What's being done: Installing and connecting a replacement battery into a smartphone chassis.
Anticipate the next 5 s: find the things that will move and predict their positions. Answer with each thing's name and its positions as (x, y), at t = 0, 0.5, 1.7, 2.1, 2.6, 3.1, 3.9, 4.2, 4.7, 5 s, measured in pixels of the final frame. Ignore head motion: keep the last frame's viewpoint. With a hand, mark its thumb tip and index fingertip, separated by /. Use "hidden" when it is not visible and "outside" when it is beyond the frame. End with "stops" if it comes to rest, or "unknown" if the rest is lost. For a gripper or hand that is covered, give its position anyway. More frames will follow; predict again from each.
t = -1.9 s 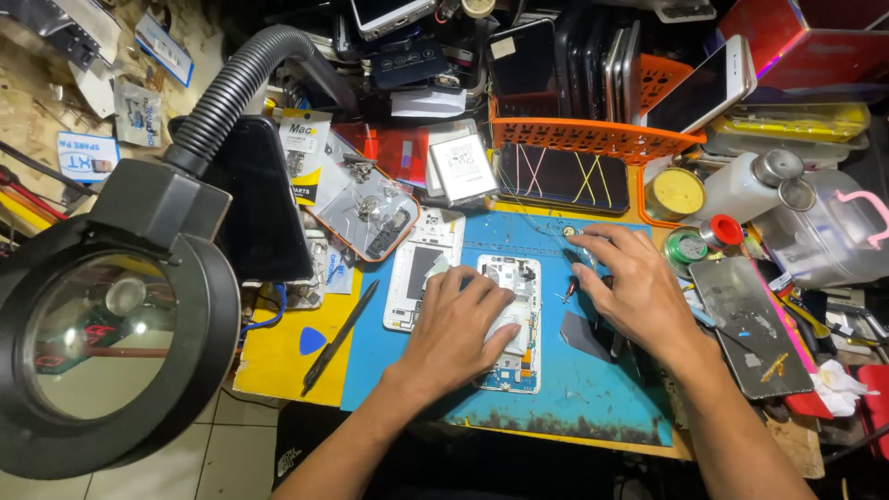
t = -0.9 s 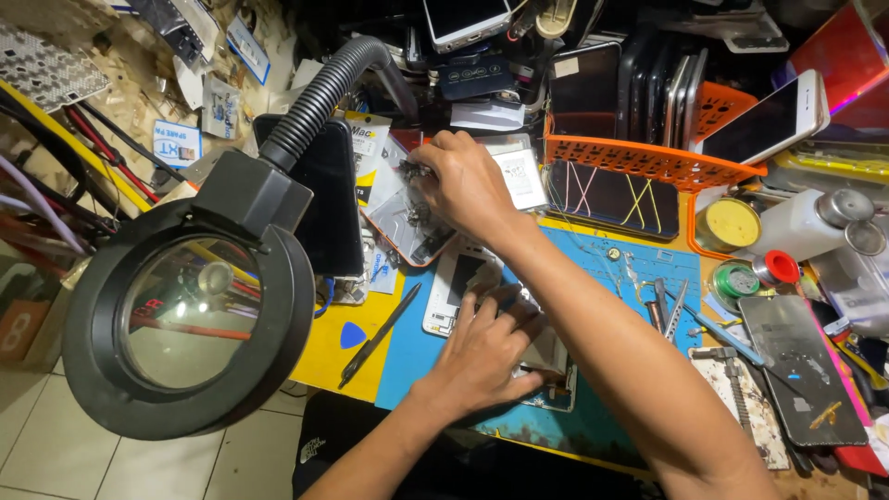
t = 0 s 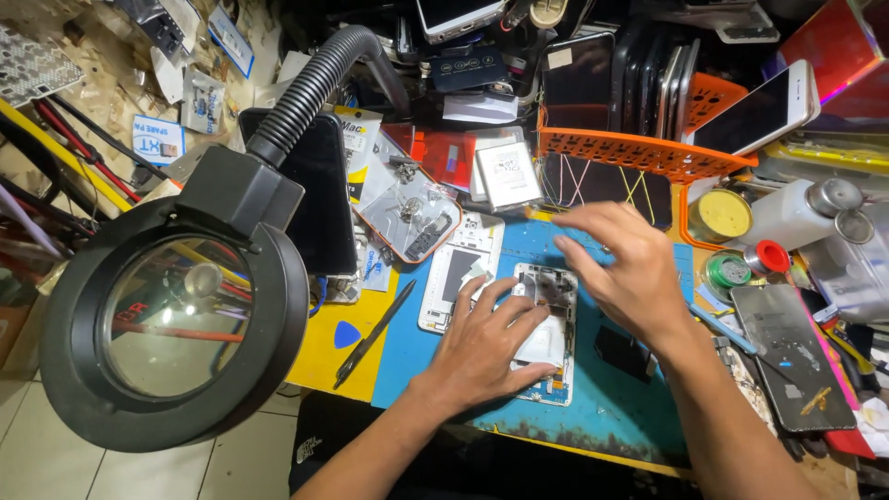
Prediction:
silver-white replacement phone battery: (540, 340) (540, 340) (532, 354) (512, 342) (540, 354) (541, 343) stops
perforated metal tweezers: (672, 304) (672, 304) (672, 304) (672, 304) (672, 304) (672, 304) (687, 282) (688, 308) stops
left hand: (555, 368)/(543, 315) (557, 370)/(548, 311) (546, 388)/(542, 325) (529, 374)/(524, 311) (552, 387)/(545, 333) (552, 370)/(545, 312) stops
right hand: (560, 238)/(552, 224) (647, 354)/(647, 336) (559, 371)/(568, 334) (553, 352)/(565, 349) (608, 355)/(614, 337) (619, 365)/(627, 344) (617, 310)/(605, 303) (604, 336)/(585, 333) (727, 335)/(723, 326) (745, 345)/(741, 336)

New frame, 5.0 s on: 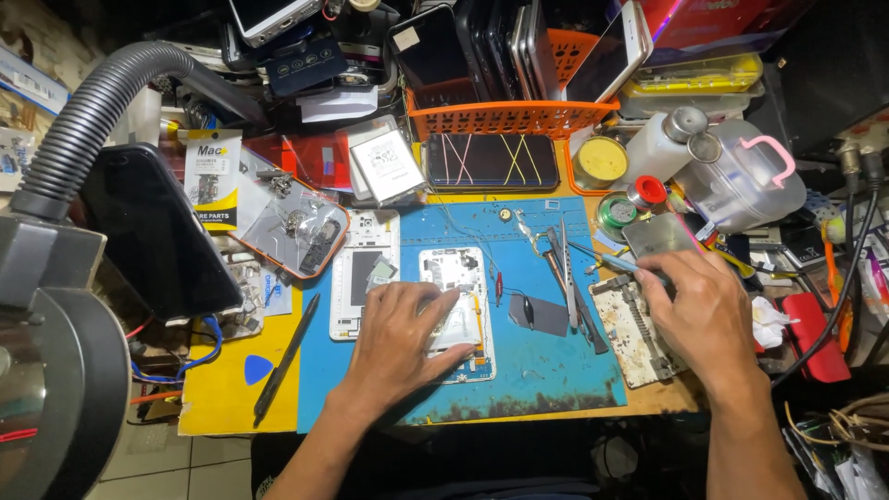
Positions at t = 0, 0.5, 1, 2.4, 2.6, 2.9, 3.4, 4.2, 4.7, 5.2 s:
clear orange-rimmed phone case holding small parts: (289, 221) (289, 221) (289, 221) (289, 221) (289, 221) (289, 221) (289, 221) (285, 223) (283, 232) (270, 241)
light blue handled craft knife: (624, 267) (623, 290) (600, 310) (550, 299) stops
left hand: (472, 345)/(459, 290) (474, 349)/(459, 291) (473, 348)/(456, 292) (470, 348)/(449, 298) (472, 348)/(451, 297) (473, 349)/(453, 296) (471, 346)/(451, 299) (470, 348)/(448, 311) (471, 344)/(441, 301) (472, 352)/(451, 304)
right hand: (644, 277)/(641, 269) (621, 305)/(620, 274) (581, 317)/(584, 292) (592, 274)/(593, 247) (575, 276)/(573, 248) (530, 287)/(529, 256) (400, 217)/(408, 160) (325, 204)/(301, 178) (250, 185)/(236, 167) (291, 278)/(270, 228)

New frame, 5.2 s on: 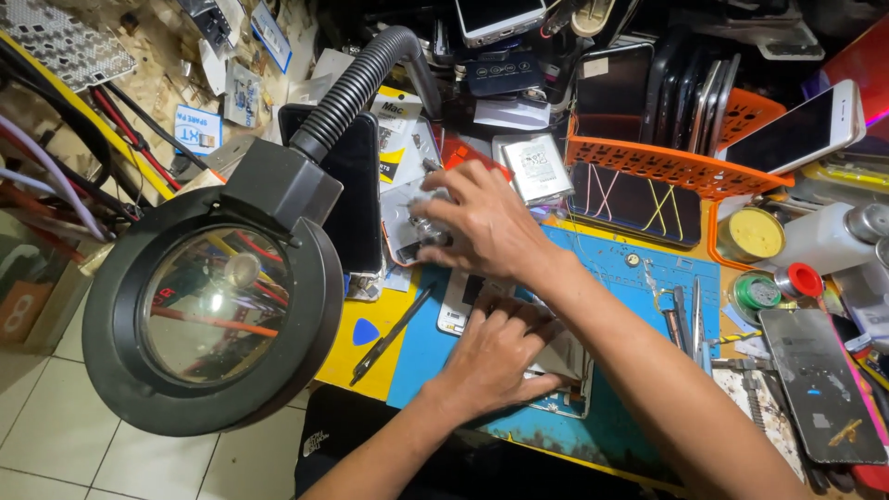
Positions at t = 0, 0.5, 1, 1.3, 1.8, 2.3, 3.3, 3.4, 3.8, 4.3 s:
clear orange-rimmed phone case holding small parts: (413, 222) (425, 173) (431, 175) (425, 172) (426, 173) (419, 174) (427, 173) stops
right hand: (418, 261)/(414, 210) (478, 198)/(477, 194) (485, 194)/(479, 182) (473, 166)/(470, 142) (464, 166)/(470, 163) (431, 186)/(441, 169) (451, 183)/(454, 168) (449, 182)/(454, 172) (448, 181)/(454, 175) (452, 168)/(459, 174)

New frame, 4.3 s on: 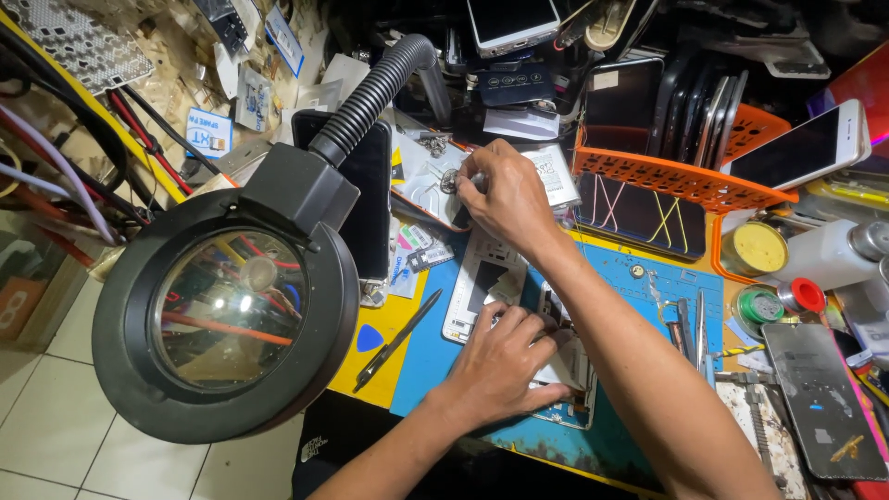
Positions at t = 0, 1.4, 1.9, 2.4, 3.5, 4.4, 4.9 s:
silver-white replacement phone battery: (558, 368) (574, 364) (604, 374) stops
black alligator clip lead: hidden hidden (644, 374) (644, 372) (610, 346) (610, 346) (638, 338)
left hand: (569, 390)/(548, 343) (559, 351)/(551, 353) (570, 402)/(561, 397) (571, 349)/(567, 353) (589, 330)/(587, 339) (595, 334)/(592, 345) (582, 322)/(586, 316)
right hand: (461, 176)/(467, 182) (578, 367)/(585, 368) (619, 423)/(618, 400) (646, 371)/(636, 362) (619, 350)/(609, 340) (622, 352)/(609, 339) (645, 352)/(634, 332)

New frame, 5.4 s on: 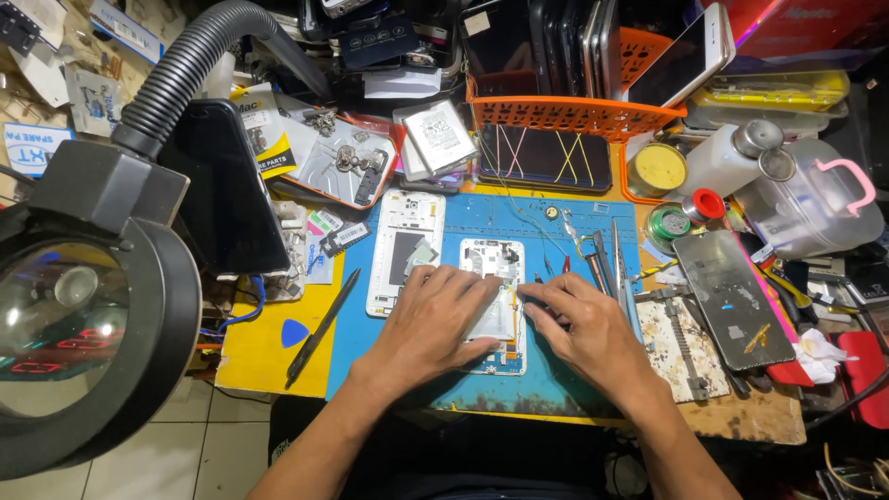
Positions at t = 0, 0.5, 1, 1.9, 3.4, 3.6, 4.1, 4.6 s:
black alligator clip lead: (529, 297) (530, 289) (534, 287) (540, 283) (539, 279) (566, 277) (574, 282) (568, 277)
left hand: (495, 340)/(497, 285) (486, 336)/(484, 287) (489, 342)/(487, 295) (498, 261)/(502, 278) (519, 267)/(523, 274) (510, 267)/(514, 263) (504, 344)/(498, 293) (512, 340)/(503, 286)
right hand: (532, 305)/(519, 288) (517, 313)/(518, 307) (523, 298)/(525, 295) (539, 296)/(545, 267) (536, 292)/(539, 274) (564, 285)/(566, 268) (569, 291)/(569, 266) (571, 279)/(560, 271)

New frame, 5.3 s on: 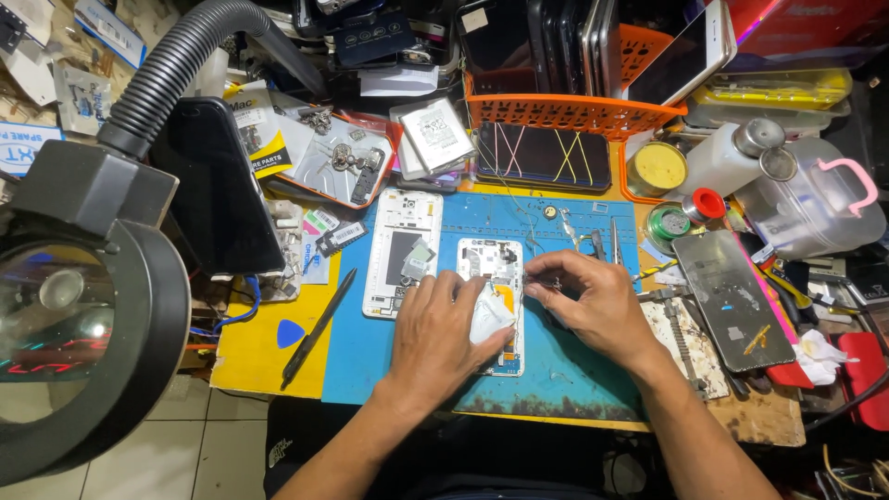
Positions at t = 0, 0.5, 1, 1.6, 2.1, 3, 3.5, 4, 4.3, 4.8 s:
silver-white replacement phone battery: (488, 315) (487, 332) (486, 313) (491, 322) (504, 287) stops
black alligator clip lead: (543, 282) (528, 286) (531, 276) (547, 268) (543, 256) (530, 262) (535, 254) stops
red alligator clip lead: (551, 278) (545, 276) (538, 274) (555, 266) (550, 255) (520, 253) (521, 244) stops
left hand: (503, 329)/(482, 281) (504, 293)/(504, 283) (494, 319)/(470, 290) (500, 302)/(496, 268) (498, 260)/(505, 239) (491, 255)/(498, 233) stops
right hand: (533, 288)/(526, 269) (524, 290)/(511, 280) (527, 280)/(514, 271) (537, 269)/(530, 258) (532, 252)/(530, 243) (523, 257)/(516, 254) (528, 250)/(525, 244) stops

